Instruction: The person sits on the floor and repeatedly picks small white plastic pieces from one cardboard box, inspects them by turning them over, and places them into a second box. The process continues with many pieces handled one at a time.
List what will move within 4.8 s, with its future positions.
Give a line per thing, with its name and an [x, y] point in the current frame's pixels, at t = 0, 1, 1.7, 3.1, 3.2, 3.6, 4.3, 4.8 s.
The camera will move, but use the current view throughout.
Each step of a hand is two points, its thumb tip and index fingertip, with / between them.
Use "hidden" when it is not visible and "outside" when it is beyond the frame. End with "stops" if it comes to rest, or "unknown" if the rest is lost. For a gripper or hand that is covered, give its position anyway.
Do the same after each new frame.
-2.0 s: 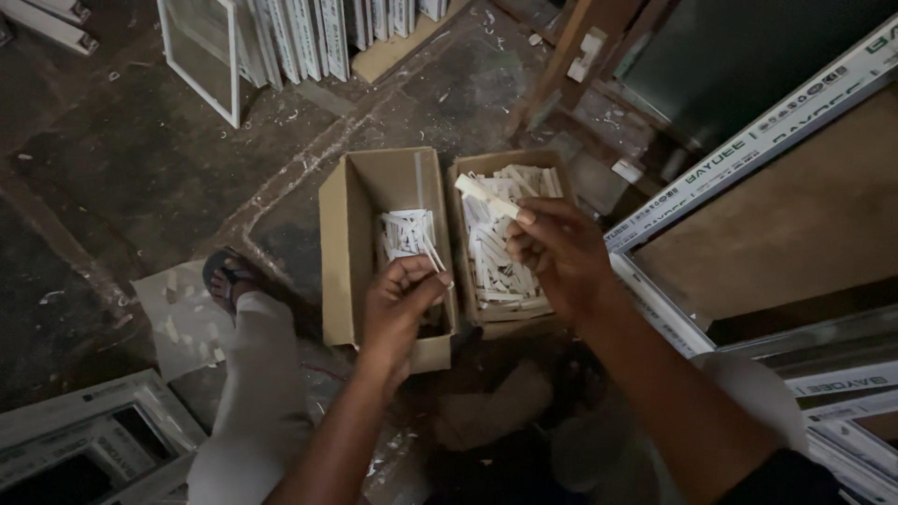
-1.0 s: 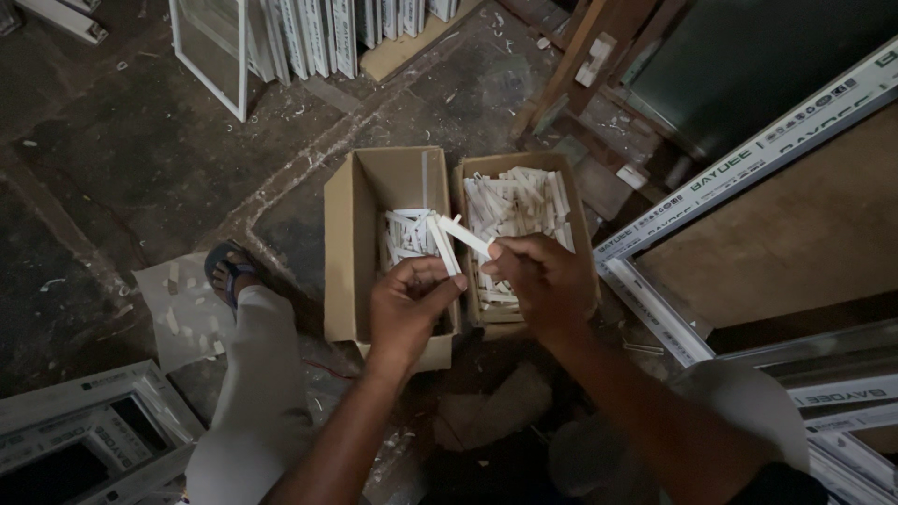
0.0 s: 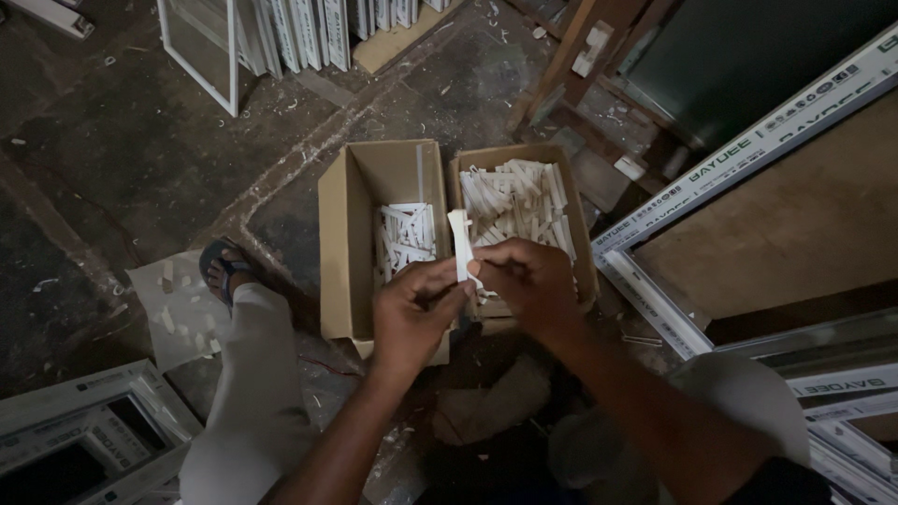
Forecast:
left hand: [466, 289]/[459, 263] [456, 281]/[453, 261] [468, 290]/[460, 257] [372, 299]/[371, 283] [374, 295]/[369, 291] [405, 280]/[391, 265] [345, 236]/[346, 232] [366, 246]/[363, 236]
right hand: [477, 268]/[475, 258] [476, 268]/[475, 260] [480, 264]/[476, 260] [528, 213]/[521, 208] [520, 219]/[514, 216] [536, 208]/[528, 215] [528, 270]/[539, 268] [525, 273]/[535, 274]

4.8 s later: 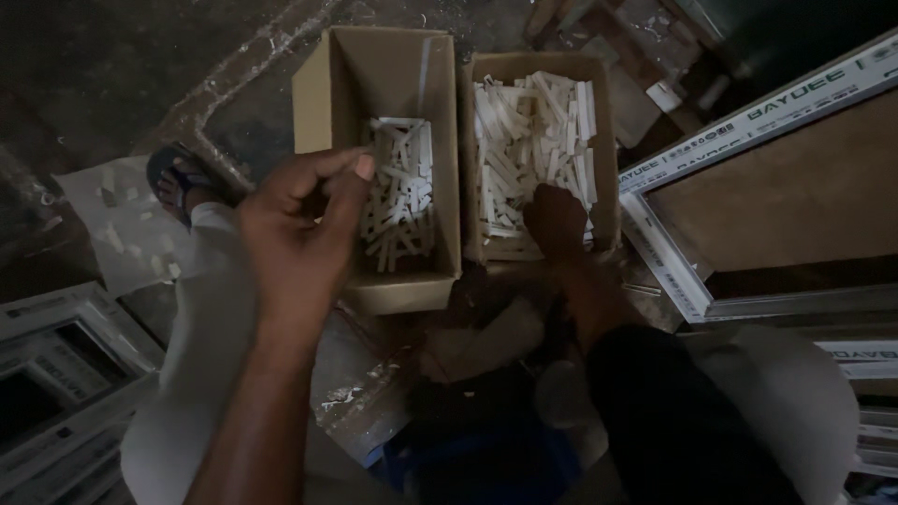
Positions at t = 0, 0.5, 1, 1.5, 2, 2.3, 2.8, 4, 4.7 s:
white slotted plastic sleeve: hidden hidden hidden hidden [629, 69] [592, 118] [514, 221] [442, 165] [470, 175]
white tabbed plastic insert: hidden hidden hidden hidden [605, 78] [626, 91] [535, 153] [513, 154] [507, 192]
left hand: [361, 168]/[357, 155] [362, 171]/[360, 154] [380, 182]/[375, 165] [407, 188]/[400, 169] [431, 183]/[425, 162] [491, 236]/[494, 214] [493, 253]/[491, 231] [454, 210]/[442, 199] [478, 223]/[468, 204]
right hand: [530, 207]/[540, 208] [537, 189]/[547, 168] [564, 155]/[577, 149] [560, 152]/[576, 150] [603, 83]/[609, 93] [612, 121]/[607, 125] [530, 169]/[516, 169] [516, 171]/[492, 166] [503, 187]/[502, 175]

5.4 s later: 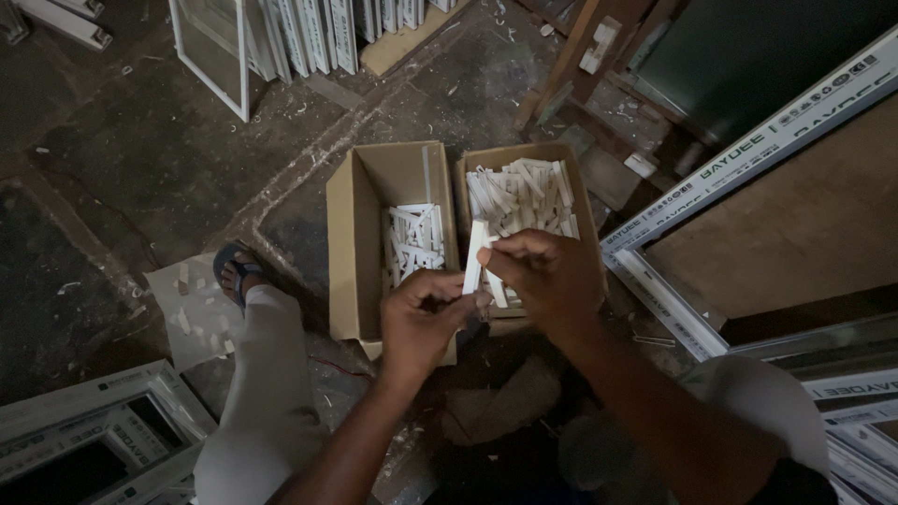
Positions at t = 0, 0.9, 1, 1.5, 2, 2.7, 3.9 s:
white tabbed plastic insert: [491, 271] [491, 256] [491, 256] [487, 255] [488, 253] [485, 252] hidden
left hand: [481, 297]/[470, 283] [488, 318]/[487, 284] [488, 312]/[488, 280] [477, 300]/[480, 278] [473, 294]/[480, 283] [467, 295]/[469, 286] [391, 257]/[379, 259]
right hand: [483, 255]/[489, 253] [483, 249]/[485, 243] [486, 249]/[490, 239] [504, 227]/[493, 222] [503, 231]/[497, 222] [510, 225]/[501, 215] [515, 290]/[519, 282]

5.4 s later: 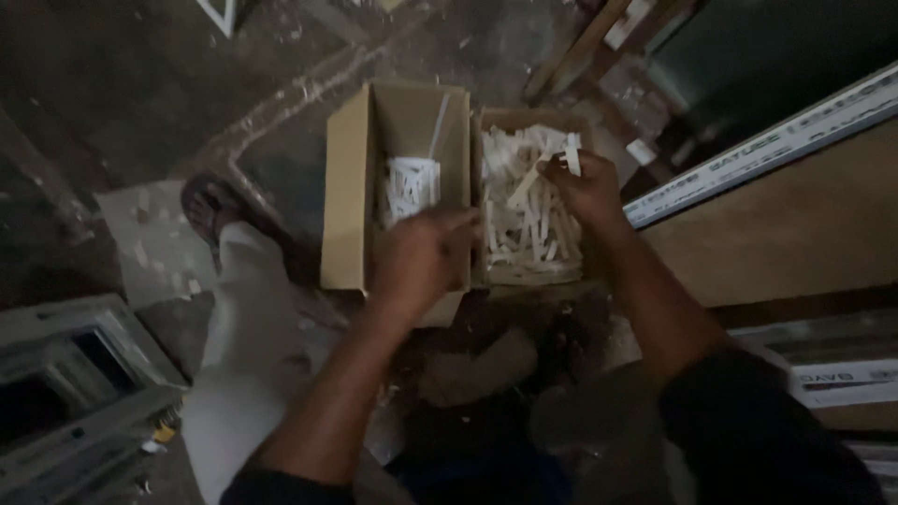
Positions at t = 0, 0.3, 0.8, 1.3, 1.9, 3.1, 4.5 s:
white slotted plastic sleeve: [525, 187] [518, 216] [473, 212] [479, 218] [485, 218] [504, 209] [493, 207]
white tabbed plastic insert: [572, 154] [575, 202] [515, 219] [508, 230] [509, 228] [505, 211] [495, 209]
left hand: [472, 228]/[480, 206] [509, 248]/[507, 219] [477, 237]/[472, 221] [486, 246]/[481, 227] [490, 250]/[485, 227] [482, 252]/[486, 216] [459, 232]/[460, 210]
right hand: [541, 164]/[547, 174] [537, 202]/[538, 210] [523, 213]/[507, 210] [505, 225]/[502, 216] [507, 223]/[505, 217] [543, 193]/[522, 171] [542, 191]/[524, 179]

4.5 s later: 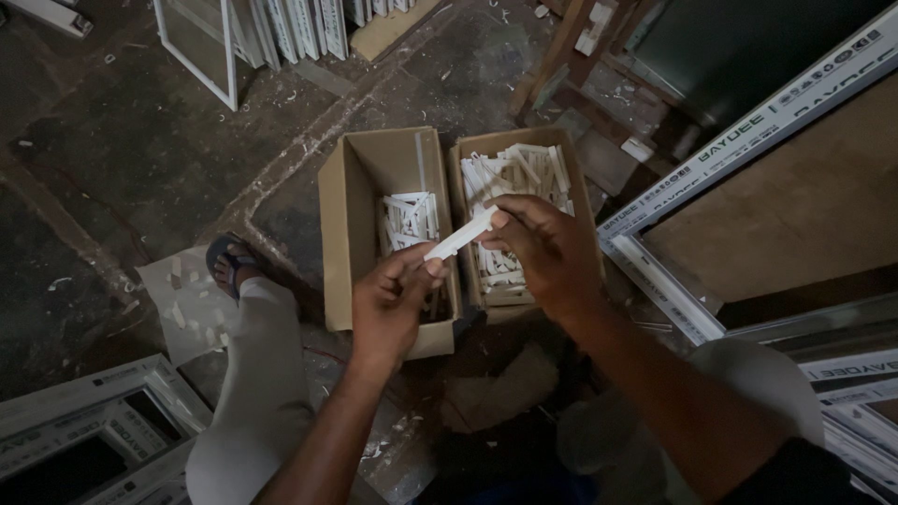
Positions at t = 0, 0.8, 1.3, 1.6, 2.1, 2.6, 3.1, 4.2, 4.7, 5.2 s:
white slotted plastic sleeve: [462, 237] [456, 238] [456, 240] [398, 246] hidden hidden hidden hidden hidden hidden
white tabbed plastic insert: [464, 238] [457, 238] [457, 240] [399, 246] hidden hidden hidden hidden hidden hidden
white slotted plastic sleeve: hidden hidden hidden hidden hidden hidden hidden [490, 225] [470, 231] [452, 249]
white tabbed plastic insert: hidden hidden hidden hidden hidden hidden hidden [508, 217] [486, 239] [473, 250]
left hand: [435, 265]/[436, 243] [416, 256]/[413, 239] [416, 259]/[415, 246] [387, 257]/[377, 250] [396, 251]/[382, 247] [393, 251]/[386, 245] [402, 255]/[398, 245] [487, 273]/[480, 257] [468, 287]/[466, 273] [446, 277]/[448, 259]
right hand: [499, 218]/[487, 207] [504, 216]/[492, 212] [497, 226]/[493, 210] [524, 202]/[518, 196] [519, 269]/[524, 268] [528, 280]/[524, 272] [559, 282]/[543, 251] [504, 224]/[489, 221] [481, 234]/[472, 238] [456, 258]/[456, 264]

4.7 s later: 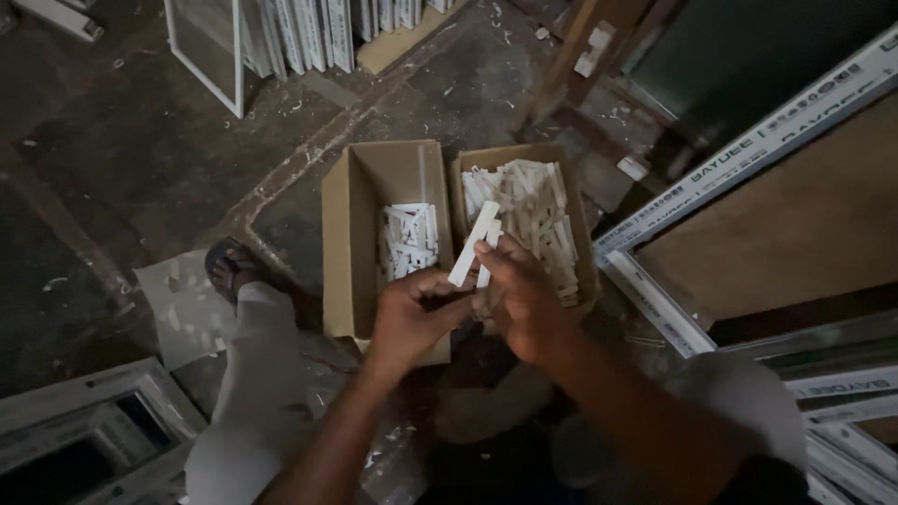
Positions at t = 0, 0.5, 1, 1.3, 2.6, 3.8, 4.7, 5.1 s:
white slotted plastic sleeve: [473, 244] [455, 261] [437, 260] [441, 262] [462, 267] [464, 253] [456, 250] [453, 252]
white tabbed plastic insert: [488, 252] [476, 262] [478, 262] [467, 276] [473, 280] [465, 254] stops
left hand: [469, 298]/[468, 285] [449, 288]/[451, 270] [442, 284]/[440, 269] [448, 285]/[443, 269] [464, 307]/[459, 268] [450, 290]/[455, 254] [451, 290]/[445, 267] [447, 287]/[447, 262]
right hand: [484, 247]/[474, 250] [458, 270]/[458, 276] [475, 256]/[470, 239] [461, 269]/[461, 270] [471, 262]/[471, 266] [496, 228]/[480, 210] [460, 264]/[461, 247] [465, 263]/[459, 245]

